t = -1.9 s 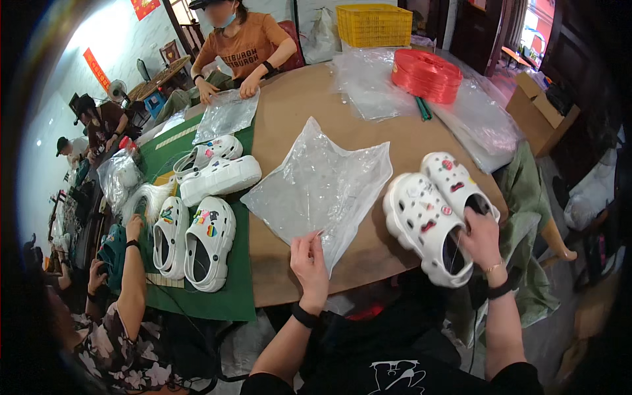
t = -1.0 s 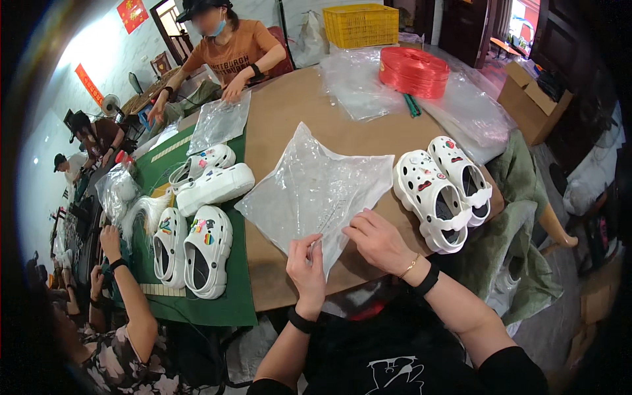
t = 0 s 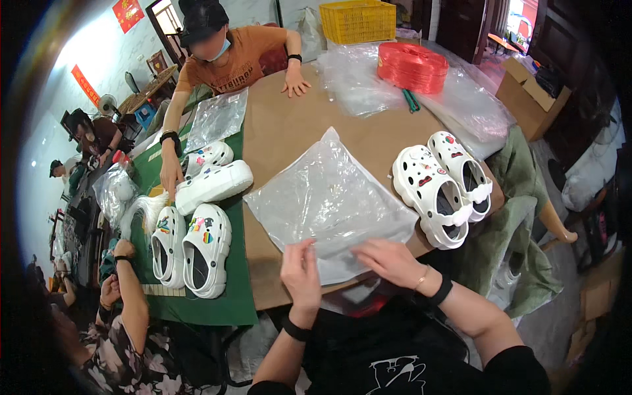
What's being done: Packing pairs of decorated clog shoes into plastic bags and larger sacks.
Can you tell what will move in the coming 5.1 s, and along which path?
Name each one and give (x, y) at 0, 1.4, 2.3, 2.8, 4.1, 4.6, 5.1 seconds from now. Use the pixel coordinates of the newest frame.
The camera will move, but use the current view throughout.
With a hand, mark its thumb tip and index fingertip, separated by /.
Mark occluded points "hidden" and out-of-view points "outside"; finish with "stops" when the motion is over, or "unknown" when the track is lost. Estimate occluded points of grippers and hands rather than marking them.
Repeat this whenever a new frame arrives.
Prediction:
pair of white decorated clogs: (442, 189) (442, 186) (407, 270) (391, 250) (368, 236) (403, 221) (421, 219)
frosted plastic shoe bag: (329, 207) (337, 199) (330, 194) (316, 205) (333, 169) (360, 183) (408, 150)
left hand: (307, 249)/(309, 242) (336, 244)/(339, 229) (338, 245)/(342, 228) (354, 254)/(357, 230) (323, 246)/(310, 226) (399, 283)/(402, 268) (367, 240)/(361, 229)
right hand: (360, 268)/(356, 258) (455, 191)/(463, 186) (438, 282)/(446, 268) (403, 267)/(414, 256) (398, 248)/(403, 237) (414, 237)/(409, 228) (459, 258)/(447, 240)

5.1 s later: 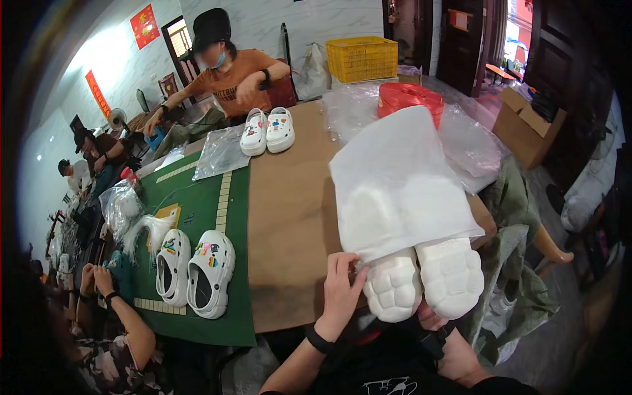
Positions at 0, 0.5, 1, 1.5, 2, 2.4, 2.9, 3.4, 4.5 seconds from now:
pair of white decorated clogs: (415, 252) (369, 260) (347, 265) (347, 257) (345, 265) (338, 262) (334, 263) (341, 258) (322, 248)
frosted plastic shoe bag: (403, 188) (357, 220) (332, 235) (326, 240) (327, 246) (329, 247) (323, 250) (334, 248) (314, 240)
left hand: (363, 270)/(357, 260) (358, 318)/(358, 308) (327, 305)/(317, 297) (334, 323)/(328, 321) (339, 323)/(332, 320) (390, 277)/(391, 253) (395, 258)/(392, 262) (353, 293)/(357, 272) (379, 259)/(379, 237)
right hand: (450, 286)/(439, 270) (394, 270)/(394, 259) (373, 277)/(382, 268) (361, 271)/(372, 264) (361, 287)/(368, 263) (355, 287)/(360, 263) (355, 291)/(354, 272) (357, 283)/(361, 256) (349, 275)/(347, 257)

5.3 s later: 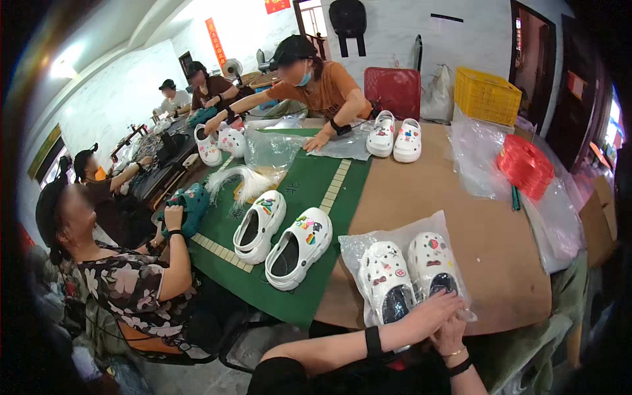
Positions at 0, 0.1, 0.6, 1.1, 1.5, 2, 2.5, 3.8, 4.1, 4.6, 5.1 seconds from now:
pair of white decorated clogs: (410, 281) (415, 277) (419, 293) (415, 288) (423, 286) (499, 283) (520, 277) (516, 280) (521, 282) (517, 281) (503, 277)
frosted plastic shoe bag: (405, 272) (411, 270) (413, 279) (409, 279) (419, 278) (493, 280) (519, 276) (513, 280) (518, 282) (513, 281) (499, 281)
clear plastic bag: (272, 151) (272, 151) (272, 151) (275, 156) (321, 161) (414, 239) (422, 283) (405, 241) (412, 260) stops
left hand: (444, 321)/(463, 300) (443, 299)/(456, 282) (297, 183)/(292, 179) (295, 191)/(290, 190) (358, 193)/(350, 191) (398, 308)/(403, 297) (392, 335)/(402, 314) (401, 268)/(410, 250) (397, 305)/(404, 294) (463, 309)/(463, 299) (443, 318)/(441, 318)
right hand: (424, 329)/(433, 304) (426, 321)/(439, 298) (425, 336)/(429, 316) (426, 335)/(423, 320) (426, 311)/(428, 305) (502, 307)/(504, 296) (523, 301)/(530, 286) (519, 299)/(523, 290) (519, 304)/(531, 289) (530, 339)/(544, 334) (528, 315)/(535, 309)

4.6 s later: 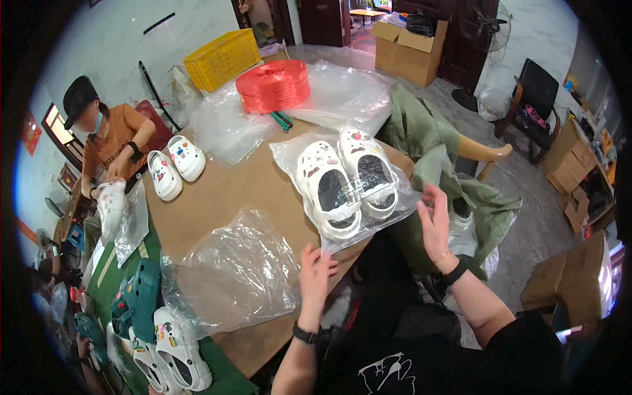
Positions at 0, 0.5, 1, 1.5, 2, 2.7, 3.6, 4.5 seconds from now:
pair of white decorated clogs: (348, 182) (330, 194) (333, 196) (332, 194) (329, 195) (342, 239) (503, 216) (438, 263)
frosted plastic shoe bag: (344, 186) (330, 200) (332, 206) (339, 205) (332, 203) (348, 251) (503, 219) (443, 262)
green woven sack: (469, 212) (469, 212) (469, 212) (469, 212) (469, 212) (469, 212) (429, 240) (441, 223)
left hand: (326, 254)/(318, 245) (321, 275)/(321, 275) (325, 290)/(337, 293) (341, 291)/(351, 297) (337, 289)/(347, 296) (401, 315)/(403, 309) (425, 297)/(417, 295) (430, 290)/(437, 275)
right hand: (420, 204)/(429, 186) (392, 194)/(392, 182) (406, 212)/(408, 206) (326, 205)/(341, 198) (376, 202)/(391, 178) (388, 230)/(376, 230) (546, 211)/(544, 191) (446, 254)/(441, 248)

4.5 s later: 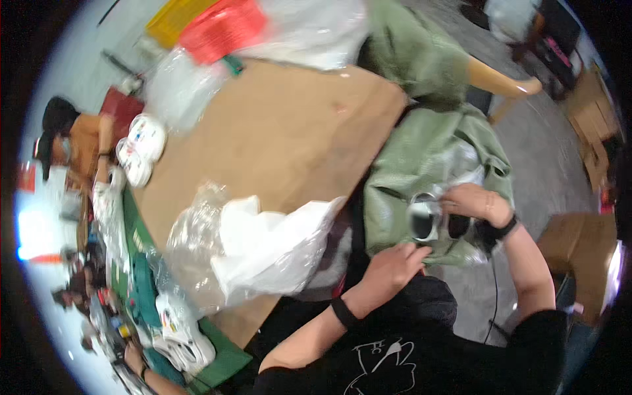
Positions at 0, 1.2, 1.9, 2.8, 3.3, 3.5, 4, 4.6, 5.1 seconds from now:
clear plastic bag: (197, 247) (197, 247) (197, 247) (197, 247) (197, 247) (197, 247) (197, 247) (197, 247) (261, 201)
frosted bag with slipper print: (272, 247) (186, 247) (214, 246) (244, 247) (233, 235) (235, 235) (247, 229) (213, 263) (224, 244)
green woven sack: (434, 183) (432, 196) stops
left hand: (418, 267)/(427, 250) (229, 312)/(233, 305) (263, 318)/(271, 317) (179, 229)/(177, 229) (223, 233)/(203, 214) (215, 245)/(197, 230) (227, 238)/(210, 223) (178, 283)/(152, 280) (189, 250)/(171, 246)
right hand: (446, 211)/(440, 200) (183, 213)/(170, 193) (244, 203)/(242, 176) (300, 198)/(297, 172) (263, 234)/(243, 210) (283, 215)/(272, 191) (294, 220)/(285, 199) (261, 244)/(260, 213) (289, 222)/(293, 195)

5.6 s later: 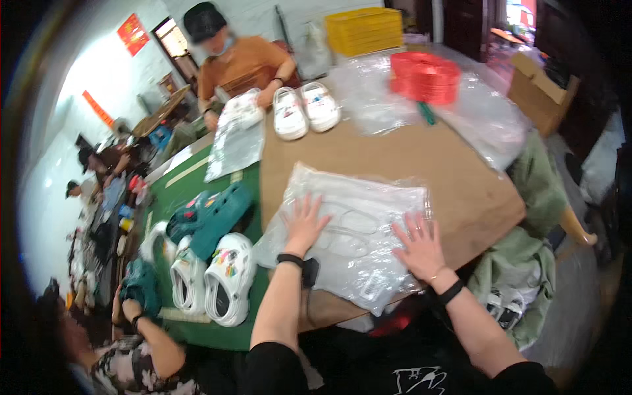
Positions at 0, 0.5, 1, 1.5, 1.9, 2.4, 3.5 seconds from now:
pair of teal decorated clogs: (209, 217) (209, 217) (219, 208) (216, 188) (249, 133) (379, 203) (372, 236)
right hand: (395, 251)/(395, 224) (405, 251)/(408, 223) (407, 252)/(409, 226) (401, 250)/(404, 224) (396, 248)/(398, 225) (403, 254)/(389, 222) (419, 230)/(411, 217)

